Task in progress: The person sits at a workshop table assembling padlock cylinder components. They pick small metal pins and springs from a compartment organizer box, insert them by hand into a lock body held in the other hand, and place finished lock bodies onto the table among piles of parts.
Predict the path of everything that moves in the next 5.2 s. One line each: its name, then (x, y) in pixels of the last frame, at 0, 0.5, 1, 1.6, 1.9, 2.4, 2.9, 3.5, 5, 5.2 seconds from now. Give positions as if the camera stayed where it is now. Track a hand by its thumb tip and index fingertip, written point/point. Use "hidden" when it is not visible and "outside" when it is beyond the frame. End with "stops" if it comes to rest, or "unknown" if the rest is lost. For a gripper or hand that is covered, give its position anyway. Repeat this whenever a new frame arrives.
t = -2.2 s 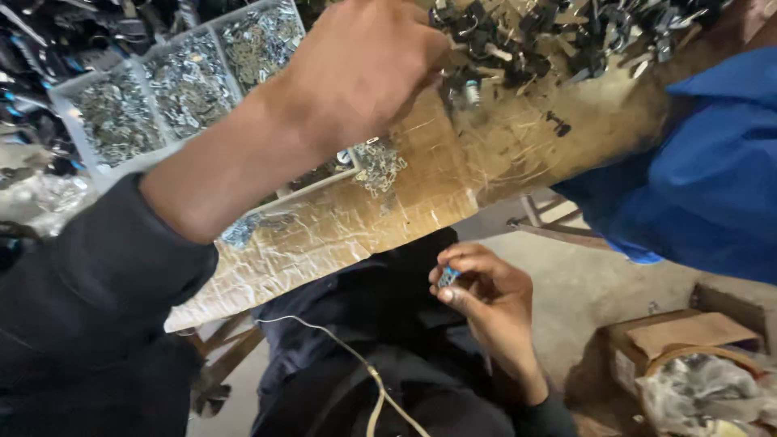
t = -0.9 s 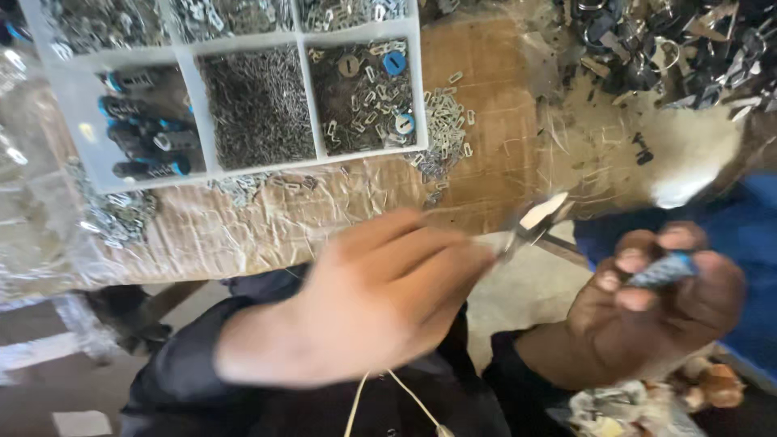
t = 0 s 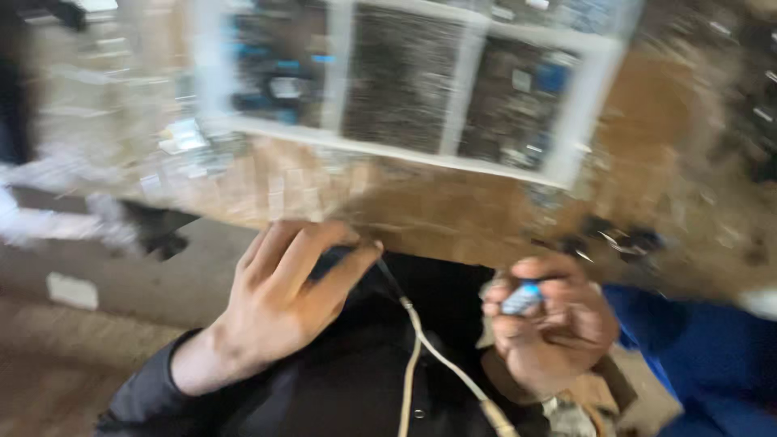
grey lock cylinder with blue cap: (522, 299) (376, 291) (380, 279) (411, 280) (384, 292) (435, 307) (432, 292) (526, 342) (436, 287) (432, 291)
left hand: (345, 267)/(372, 244) (282, 215)/(258, 165) (289, 265)/(298, 238) (374, 308)/(380, 285) (364, 281)/(359, 247) (349, 273)/(355, 261) (410, 318)/(432, 304) (507, 257)/(527, 195) (416, 306)/(407, 290) (410, 306)/(407, 293)
right hand: (503, 319)/(553, 292) (373, 308)/(382, 265) (377, 303)/(392, 262) (406, 307)/(416, 273) (385, 311)/(389, 277) (430, 324)/(445, 290) (427, 322)/(438, 291) (510, 366)/(548, 329) (425, 315)/(444, 272) (423, 317)/(441, 279)

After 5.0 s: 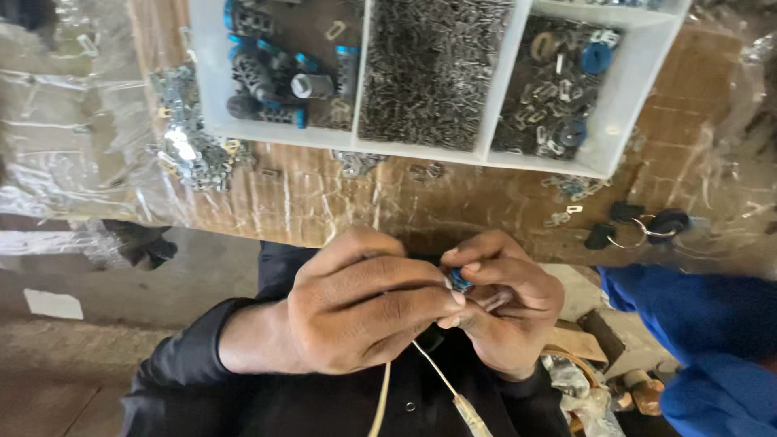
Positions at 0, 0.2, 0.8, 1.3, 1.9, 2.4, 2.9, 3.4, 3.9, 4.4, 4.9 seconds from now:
grey lock cylinder with blue cap: (459, 282) (454, 286) (449, 295) (452, 290) (396, 283) (440, 285) (391, 287) (449, 286) (451, 310) (413, 281) (506, 269)
left hand: (444, 307)/(439, 294) (438, 307)/(437, 296) (397, 239)/(408, 178) (391, 293)/(401, 284) (301, 253)/(295, 220) (405, 301)/(409, 293) (366, 302)/(362, 290) (390, 224)/(383, 159) (360, 271)/(384, 243) (395, 316)/(396, 298) (412, 249)/(423, 237)
right hand: (449, 311)/(466, 266) (447, 313)/(461, 273) (447, 326)/(461, 276) (446, 318)/(463, 268) (394, 311)/(401, 267) (430, 311)/(447, 264) (396, 306)/(399, 268) (445, 309)/(454, 265) (443, 326)/(458, 284) (414, 302)/(417, 266) (503, 302)/(512, 255)

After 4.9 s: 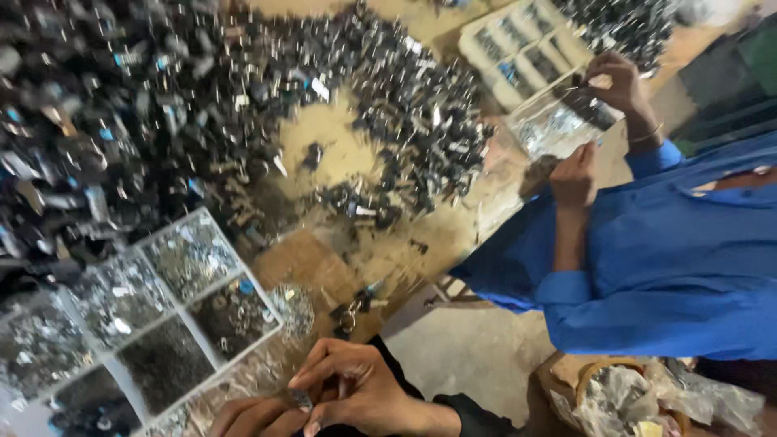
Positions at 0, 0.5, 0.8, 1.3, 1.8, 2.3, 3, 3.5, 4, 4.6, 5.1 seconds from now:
grey lock cylinder with blue cap: (301, 398) (264, 399) (238, 399) (447, 303) (386, 282) (333, 332) (246, 415) hidden hidden hidden hidden
bunch of black-headed keys on a ring: (353, 312) (353, 312) (353, 312) (353, 312) hidden hidden (194, 386) hidden hidden hidden hidden
left hand: (301, 428)/(297, 413) (244, 374)/(235, 365) (249, 365)/(238, 345) (343, 329)/(342, 303) (302, 355)/(302, 334) (215, 382)/(218, 363) (264, 361)/(265, 342) (251, 403)/(228, 368) unknown
right hand: (313, 418)/(301, 387) (233, 424)/(227, 418) (269, 402)/(250, 382) (454, 306)/(449, 290) (391, 286)/(388, 269) outside (263, 419)/(255, 391) (247, 403)/(242, 355) (257, 368)/(240, 355) (223, 365)/(209, 348) (238, 324)/(220, 309)

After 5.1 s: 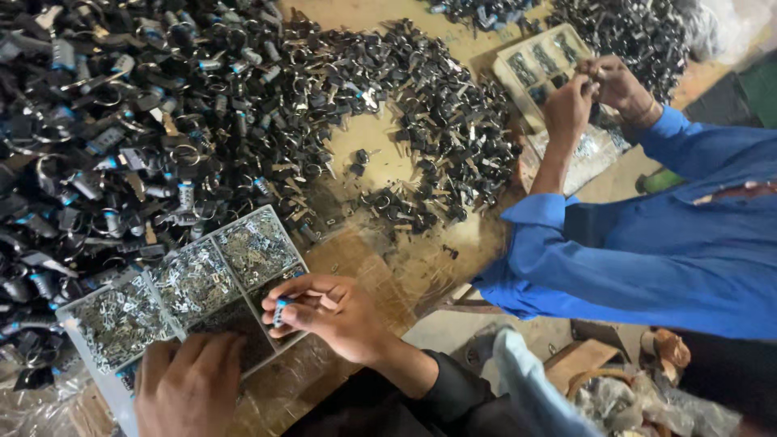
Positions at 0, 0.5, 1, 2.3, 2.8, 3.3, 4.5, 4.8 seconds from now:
grey lock cylinder with blue cap: (280, 312) (266, 316) (276, 319) (281, 310) (280, 312) (280, 323) (273, 327) (270, 334)
left hand: (228, 349)/(222, 340) (224, 347)/(212, 339) (242, 340)/(233, 331) (246, 336)/(237, 328) (243, 339)/(234, 332) (255, 338)/(245, 330) (249, 345)/(241, 334) (252, 348)/(241, 337)
right hand: (290, 313)/(274, 299) (274, 336)/(262, 300) (281, 334)/(274, 304) (287, 328)/(281, 292) (287, 331)/(280, 297) (290, 332)/(279, 307) (283, 339)/(271, 315) (283, 340)/(269, 325)

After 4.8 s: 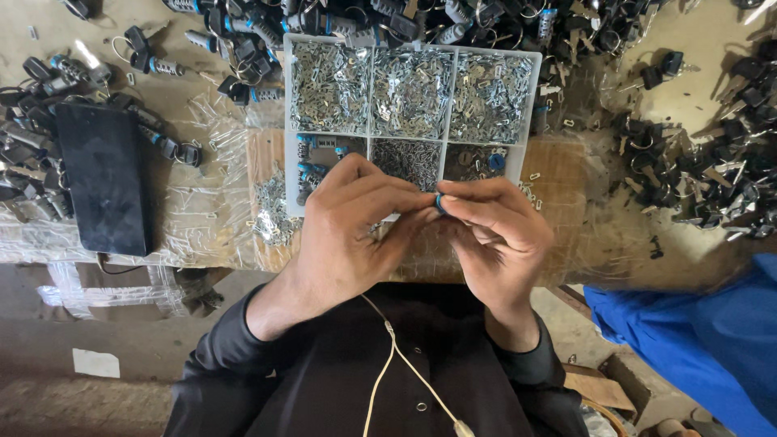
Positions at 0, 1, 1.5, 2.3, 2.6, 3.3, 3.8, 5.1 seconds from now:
grey lock cylinder with blue cap: (439, 204) (451, 190) (446, 192) (457, 183) (451, 187) (450, 179) (447, 191) (440, 197)
left hand: (426, 210)/(427, 193) (413, 188)/(413, 174) (424, 191)/(422, 174) (399, 184)/(409, 168) (427, 188)/(418, 174) (396, 178)/(403, 163) (426, 194)/(420, 183) (419, 206)/(406, 188)
right hand: (443, 217)/(449, 198) (442, 210)/(465, 170) (440, 210)/(461, 179) (447, 203)/(468, 173) (442, 204)/(464, 173) (443, 198)/(462, 164) (440, 207)/(456, 182) (425, 214)/(452, 193)

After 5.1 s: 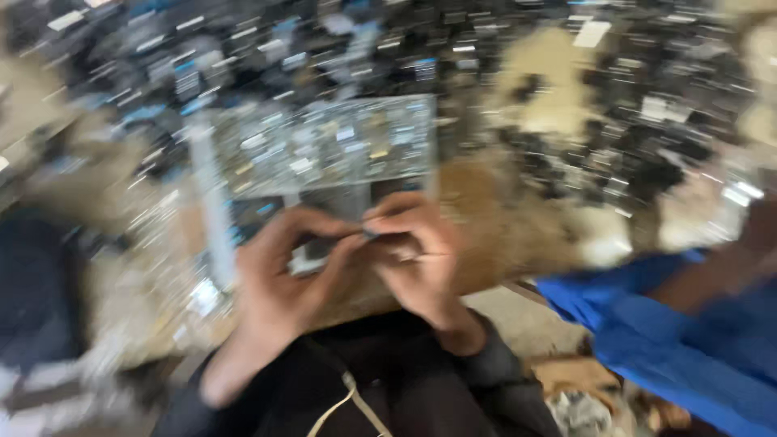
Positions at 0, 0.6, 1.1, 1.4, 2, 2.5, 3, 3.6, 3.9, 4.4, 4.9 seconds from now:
grey lock cylinder with blue cap: (369, 231) (360, 218) (358, 218) (360, 221) (378, 215) (377, 223) (375, 218) (374, 213) (370, 217) (380, 206) (378, 209)
left hand: (351, 243)/(335, 230) (333, 215)/(327, 210) (328, 219)/(327, 207) (331, 232)/(336, 214) (342, 211)/(331, 210) (359, 229)/(357, 216) (349, 218)/(341, 202) (352, 234)/(353, 215) (352, 237)/(351, 220) (340, 223)/(341, 209) (334, 213)/(330, 191)
right hand: (360, 248)/(377, 225) (357, 241)/(365, 203) (355, 240)/(360, 200) (360, 243)/(364, 203) (375, 237)/(385, 200) (379, 233)/(385, 213) (371, 235)/(383, 208) (374, 233)/(382, 203) (375, 233)/(375, 210) (377, 222)/(388, 188) (373, 229)/(387, 193)

